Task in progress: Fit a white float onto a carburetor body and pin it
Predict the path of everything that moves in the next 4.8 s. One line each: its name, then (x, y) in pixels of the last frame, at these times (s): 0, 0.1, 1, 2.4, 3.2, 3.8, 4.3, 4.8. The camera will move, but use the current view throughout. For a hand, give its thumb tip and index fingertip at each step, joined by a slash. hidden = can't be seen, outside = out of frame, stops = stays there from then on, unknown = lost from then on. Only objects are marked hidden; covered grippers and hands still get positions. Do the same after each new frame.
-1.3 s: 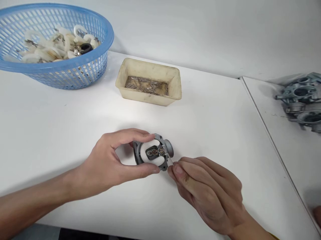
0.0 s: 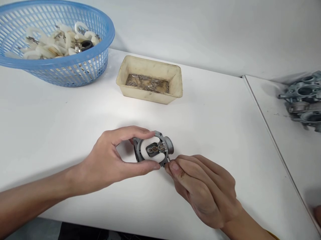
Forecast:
small metal hinge pin: (168, 157) (168, 157) (167, 149) (168, 150) (169, 150) (169, 151) (170, 151) hidden
left hand: (158, 164)/(157, 138) (158, 164)/(157, 138) (157, 162)/(158, 135) (156, 164)/(159, 137) (155, 164)/(159, 137) (156, 163)/(158, 136) (153, 186)/(154, 121) (160, 169)/(163, 140)
right hand: (173, 163)/(172, 176) (173, 163)/(172, 175) (171, 154)/(174, 162) (162, 155)/(166, 146) (168, 154)/(166, 142) (169, 154)/(166, 143) (171, 164)/(173, 133) (207, 139)/(203, 117)

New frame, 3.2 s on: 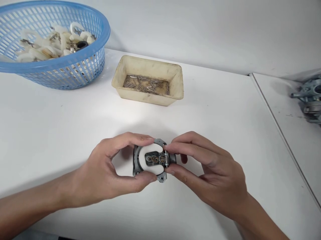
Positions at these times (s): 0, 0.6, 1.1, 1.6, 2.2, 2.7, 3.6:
grey metal carburetor body with white float: (153, 159) (153, 159) (154, 160) (152, 161) outside outside outside
left hand: (151, 174)/(155, 144) (152, 173)/(155, 143) (149, 199)/(150, 126) (157, 180)/(161, 146) outside/(303, 126) outside outside
right hand: (165, 162)/(163, 150) (167, 163)/(163, 150) (168, 175)/(170, 140) (209, 146)/(206, 120) (205, 231)/(208, 216) outside/(213, 229) outside/(216, 230)

